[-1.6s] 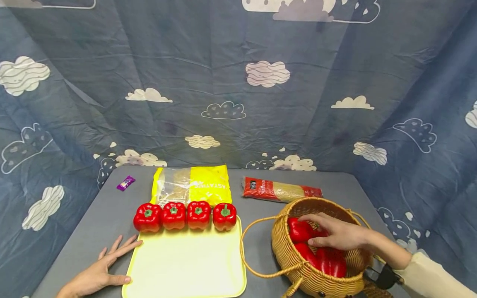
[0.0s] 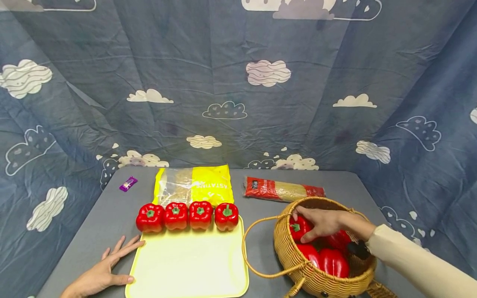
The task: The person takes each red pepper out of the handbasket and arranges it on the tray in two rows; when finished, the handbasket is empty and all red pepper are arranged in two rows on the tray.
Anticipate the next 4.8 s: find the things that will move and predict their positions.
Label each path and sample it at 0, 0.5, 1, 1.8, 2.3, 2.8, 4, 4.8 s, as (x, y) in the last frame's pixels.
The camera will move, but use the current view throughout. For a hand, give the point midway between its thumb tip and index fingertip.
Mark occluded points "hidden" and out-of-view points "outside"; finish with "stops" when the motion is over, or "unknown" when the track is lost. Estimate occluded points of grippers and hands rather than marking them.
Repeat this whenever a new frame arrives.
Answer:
red bell pepper: (300, 228) (303, 227) (309, 226) (307, 226) (306, 224) (296, 228) (224, 250) (190, 257)
right hand: (304, 229) (303, 224) (308, 224) (307, 223) (306, 222) (298, 227) (225, 251) (192, 253)

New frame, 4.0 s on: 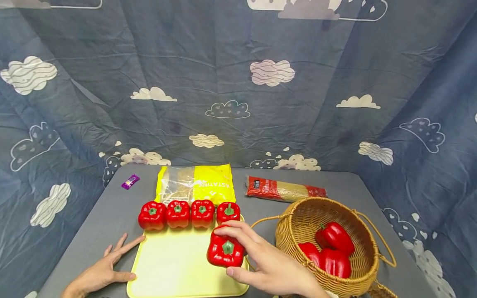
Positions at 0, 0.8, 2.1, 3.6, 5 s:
red bell pepper: (227, 249) (193, 256) (161, 247) (145, 245) (141, 245)
right hand: (228, 250) (195, 251) (165, 243) (154, 242) (152, 241)

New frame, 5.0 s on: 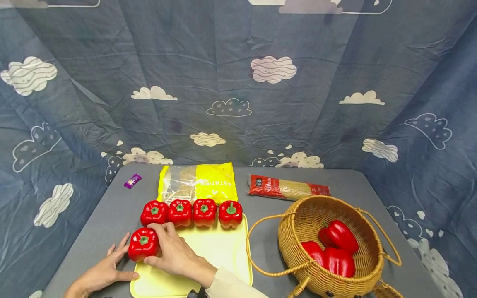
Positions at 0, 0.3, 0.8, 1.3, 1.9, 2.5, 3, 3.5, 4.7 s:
right hand: (155, 241) (160, 241) (176, 240) (200, 242) (253, 239) (306, 241) (324, 236) (321, 235) (314, 247)

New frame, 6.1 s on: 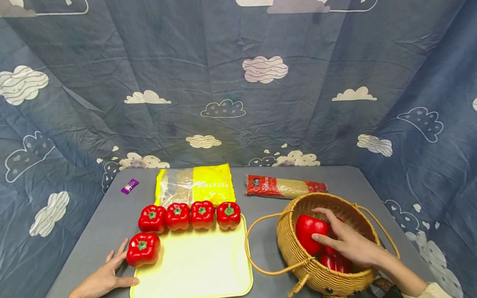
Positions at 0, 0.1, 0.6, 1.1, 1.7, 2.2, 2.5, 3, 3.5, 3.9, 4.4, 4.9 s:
red bell pepper: (312, 233) (312, 233) (312, 229) (315, 223) (311, 220) (308, 220) (297, 220) (281, 219) (266, 221) (252, 226) (234, 237) (216, 244)
right hand: (318, 222) (317, 221) (317, 219) (320, 213) (316, 213) (312, 215) (302, 216) (287, 217) (272, 219) (259, 224) (240, 234) (220, 244)

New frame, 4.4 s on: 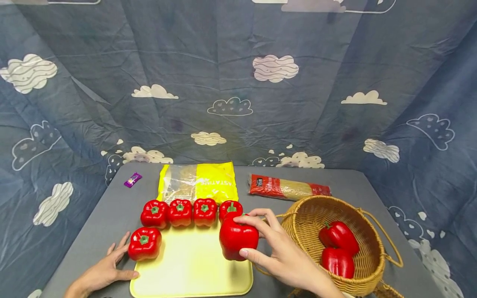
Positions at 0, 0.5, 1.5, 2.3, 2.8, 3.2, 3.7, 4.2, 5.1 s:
red bell pepper: (238, 237) (220, 244) (189, 238) (179, 237) (180, 237) (177, 239) stops
right hand: (244, 234) (224, 244) (196, 232) (187, 233) (187, 235) (182, 239) stops

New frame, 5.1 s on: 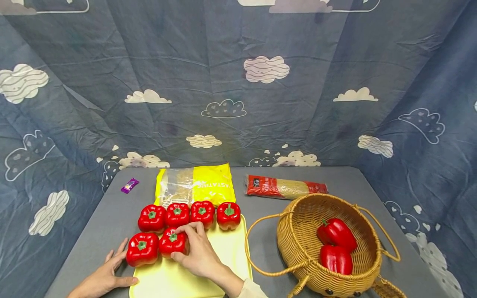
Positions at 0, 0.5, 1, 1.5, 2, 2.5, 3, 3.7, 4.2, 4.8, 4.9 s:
right hand: (181, 242) (180, 244) (180, 243) (182, 243) (184, 241) (182, 243) (182, 240) (194, 234) (219, 226) (268, 220) (279, 219)

